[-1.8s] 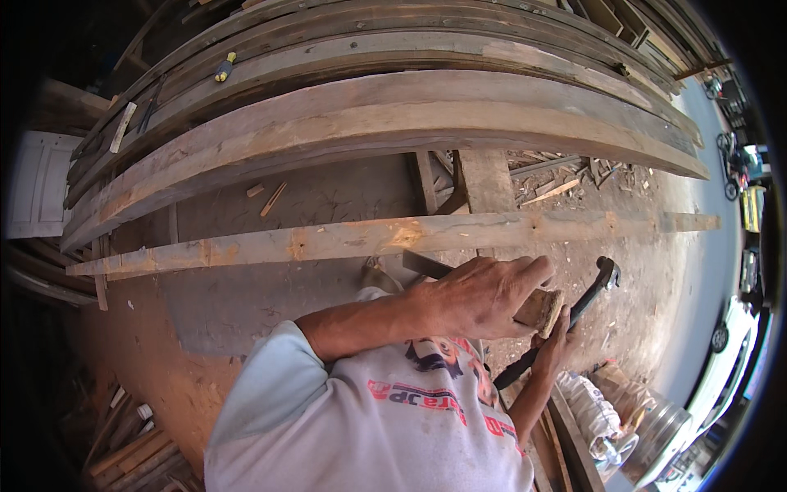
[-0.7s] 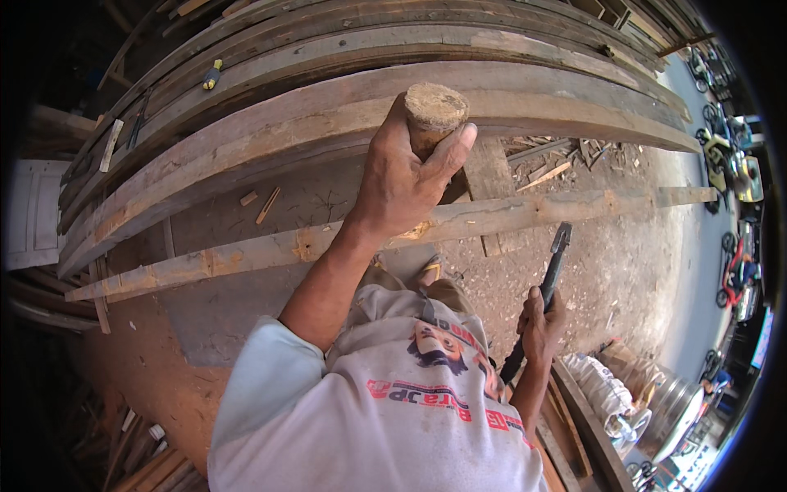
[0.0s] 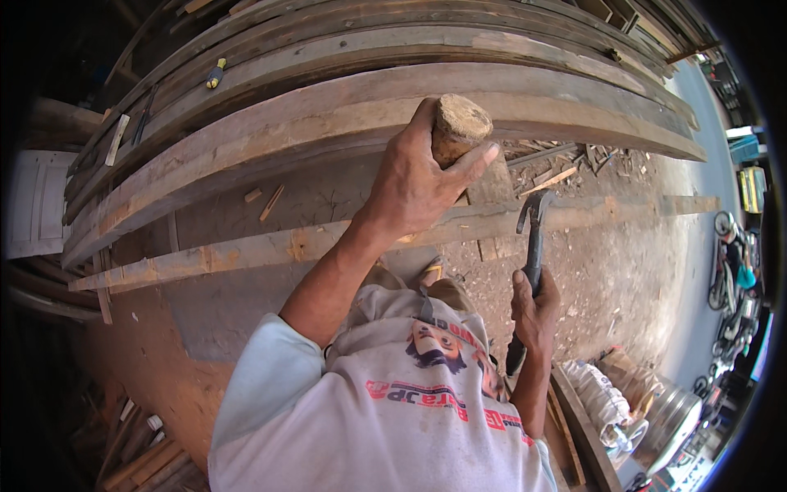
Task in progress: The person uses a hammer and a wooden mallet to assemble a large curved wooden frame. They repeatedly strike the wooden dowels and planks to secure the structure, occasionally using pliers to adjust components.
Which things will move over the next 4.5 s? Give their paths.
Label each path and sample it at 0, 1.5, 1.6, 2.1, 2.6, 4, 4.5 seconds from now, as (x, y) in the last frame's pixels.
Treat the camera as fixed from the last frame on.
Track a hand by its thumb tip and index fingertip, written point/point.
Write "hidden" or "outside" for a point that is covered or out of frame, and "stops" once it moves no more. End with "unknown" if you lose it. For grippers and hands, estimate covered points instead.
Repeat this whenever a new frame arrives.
claw hammer with black handle: (532, 266) (597, 127) (535, 155) (536, 159) (558, 227) (521, 138) (533, 194)
wooden-handled chisel: (450, 145) (461, 138) (458, 137) (449, 140) (384, 146) (423, 148) (400, 149)
left hand: (493, 154)/(465, 122) (489, 137)/(468, 109) (489, 136)/(468, 105) (489, 135)/(472, 98) (414, 94)/(401, 93) (472, 121)/(459, 111) (438, 109)/(425, 112)
right hand: (517, 273)/(519, 281) (566, 135)/(572, 148) (536, 164)/(550, 169) (532, 181)/(550, 181) (544, 236)/(561, 242) (514, 155)/(531, 157) (520, 195)/(532, 205)

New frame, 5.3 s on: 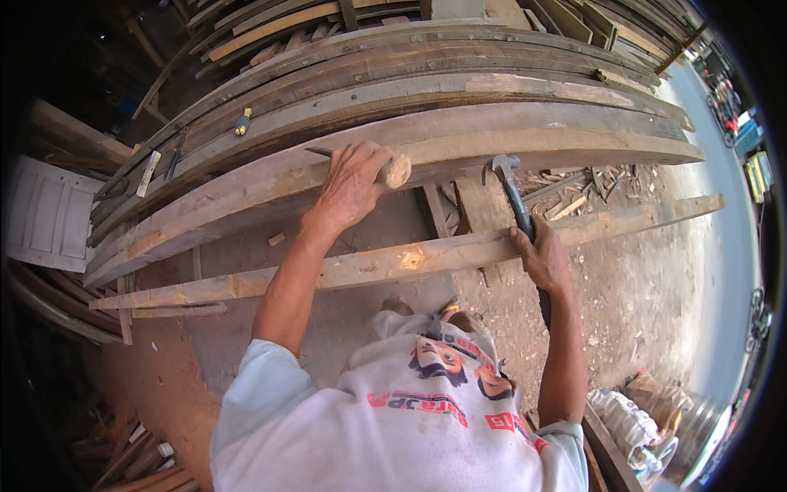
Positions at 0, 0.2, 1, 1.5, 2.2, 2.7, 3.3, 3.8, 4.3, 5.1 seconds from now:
claw hammer with black handle: (526, 226) (525, 226) (538, 230) (539, 232) (533, 229) (535, 232) (533, 234) (533, 232) (523, 233) (521, 249)
wooden-handled chisel: (359, 162) (353, 169) (368, 110) (362, 112) (354, 114) stops
left hand: (375, 184)/(389, 154) (354, 198)/(373, 175) (356, 129)/(389, 113) (358, 130)/(365, 99) (318, 83)/(301, 80) unknown
right hand: (513, 228)/(528, 233) (515, 231)/(528, 233) (525, 230)/(534, 237) (526, 230)/(533, 240) (522, 231)/(530, 242) (520, 231)/(527, 242) (522, 238)/(529, 245) (526, 235)/(532, 241) (513, 231)/(521, 247) (510, 239)/(520, 253)

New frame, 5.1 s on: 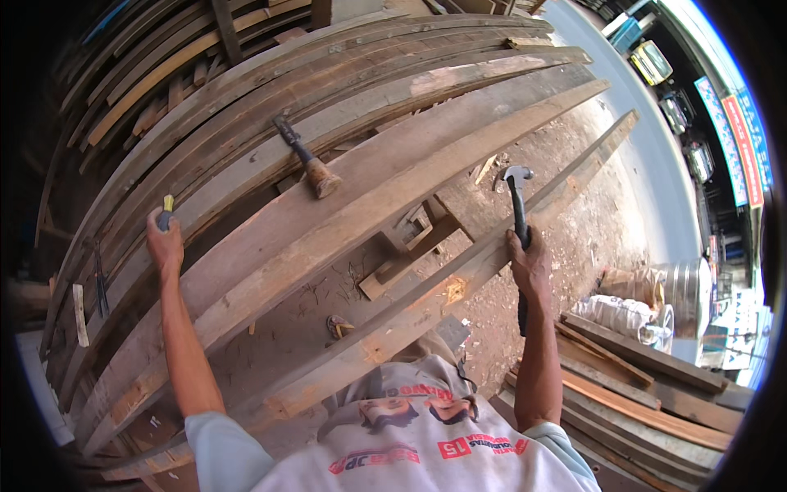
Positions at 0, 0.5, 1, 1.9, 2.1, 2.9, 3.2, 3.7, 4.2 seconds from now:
claw hammer with black handle: (521, 236) (512, 270) (506, 276) (515, 283) (582, 269) (711, 271) (547, 294) (539, 303) (542, 300)
yellow and gray screwdriver: (165, 215) (377, 279) (434, 255) (448, 250) (459, 255) (465, 263) (464, 266) (466, 273) (468, 266)
left hand: (172, 218)/(159, 208) (356, 272)/(360, 251) (445, 246)/(435, 231) (479, 255)/(459, 247) (489, 264)/(465, 253) (495, 284)/(476, 264) (502, 286)/(479, 262) (500, 286)/(480, 262) (497, 290)/(483, 271)
right hand: (511, 232)/(519, 239) (504, 268)/(501, 273) (498, 283)/(496, 283) (504, 293)/(506, 281) (560, 295)/(560, 267) (696, 278)/(679, 238) (548, 316)/(551, 292) (548, 318)/(553, 303) (548, 321)/(553, 311)

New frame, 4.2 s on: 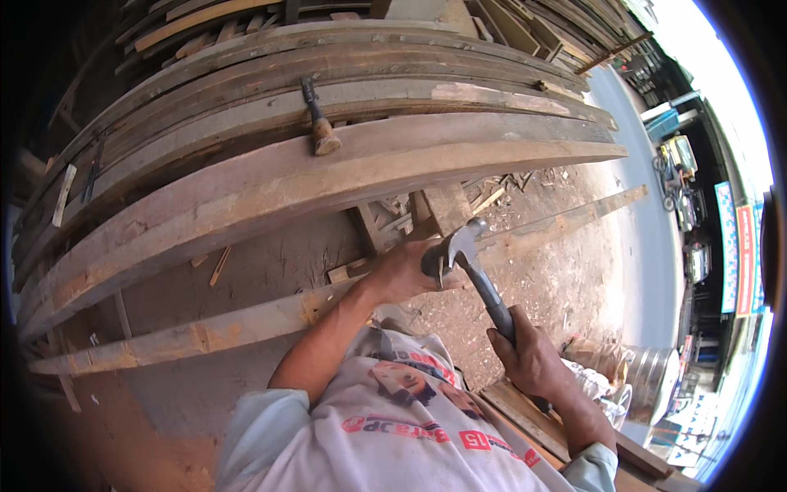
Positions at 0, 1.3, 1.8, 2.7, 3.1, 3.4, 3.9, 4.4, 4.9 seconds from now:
claw hammer with black handle: (498, 314) (460, 320) (456, 316) (451, 315) (451, 312) (451, 313) (450, 315) (507, 379) (458, 394)
yellow and gray screwdriver: (433, 263) (423, 259) (381, 274) (423, 347) (418, 351) (420, 352) (418, 345) (430, 339) (430, 319)
left hand: (454, 293)/(446, 271) (450, 256)/(440, 266) (394, 268)/(393, 272) (444, 359)/(430, 349) (431, 358)/(427, 352) (436, 359)/(429, 353) (438, 353)/(436, 344) (447, 349)/(439, 341) (448, 327)/(444, 314)
right hand: (498, 336)/(507, 329) (458, 329)/(464, 320) (452, 329)/(461, 324) (448, 325)/(456, 322) (449, 324)/(457, 322) (448, 324)/(456, 321) (444, 322)/(451, 321) (475, 393)/(481, 384) (441, 393)/(452, 387)

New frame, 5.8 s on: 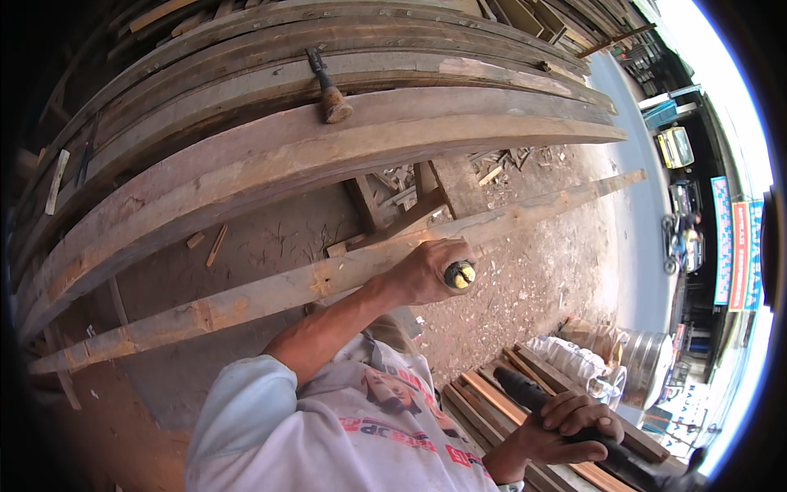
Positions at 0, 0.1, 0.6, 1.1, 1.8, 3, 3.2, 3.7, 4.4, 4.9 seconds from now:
claw hammer with black handle: (596, 443) (558, 416) (602, 437) (659, 418) (504, 323) (517, 214) (503, 210) (505, 213) (495, 186) (381, 80)
yellow and gray screwdriver: (456, 273) (460, 275) (459, 265) (455, 254) (457, 245) (453, 248) (462, 245) (471, 232) (241, 125) (252, 63)
left hand: (471, 283)/(469, 267) (473, 284)/(471, 268) (478, 277)/(471, 258) (474, 266)/(466, 251) (475, 260)/(466, 245) (460, 256)/(447, 243) (451, 229)/(437, 244) (481, 238)/(468, 235) (240, 139)/(233, 126) (269, 75)/(253, 55)
right hand: (600, 458)/(606, 416) (511, 393)/(524, 380) (621, 465)/(626, 431) (672, 429)/(663, 383) (496, 340)/(508, 329) (508, 214)/(511, 212) (499, 213)/(506, 207) (502, 214)/(504, 212) (487, 181)/(486, 187) (375, 80)/(385, 76)

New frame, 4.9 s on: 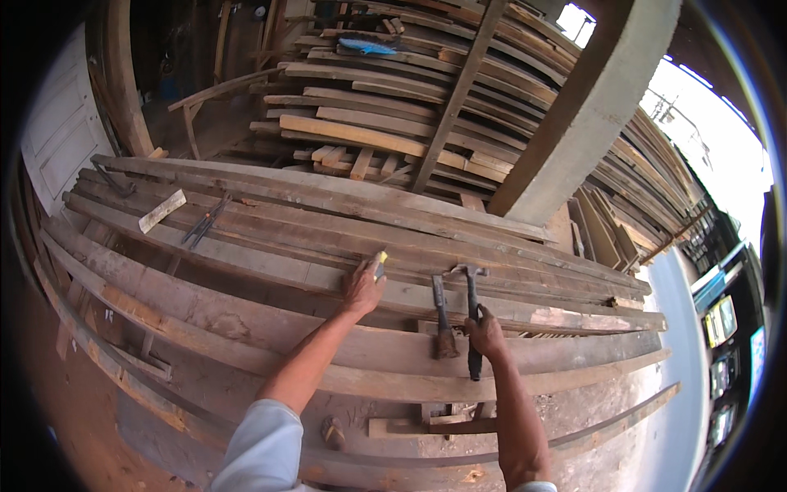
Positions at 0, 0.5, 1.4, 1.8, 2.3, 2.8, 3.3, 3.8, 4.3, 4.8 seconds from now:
long dark-handled pincers: (205, 223) (205, 223) (212, 247) (360, 384) (535, 481) (516, 491) (511, 490) outside outside (513, 469)
left hand: (385, 279)/(377, 252) (312, 236)/(296, 224) (203, 250)/(206, 252) (301, 396)/(295, 387) (526, 479)/(518, 462) (501, 482)/(490, 470) (485, 488)/(467, 476) (484, 489)/(466, 476) (494, 489)/(470, 470) (528, 454)/(489, 449)
right hand: (470, 317)/(477, 312) (483, 319)/(468, 337) (471, 318)/(462, 331) (465, 394)/(484, 338) (514, 479)/(509, 464) (531, 459)/(514, 456) (505, 462)/(488, 460) (501, 456)/(485, 457) (498, 484)/(467, 461) (483, 474)/(460, 460)

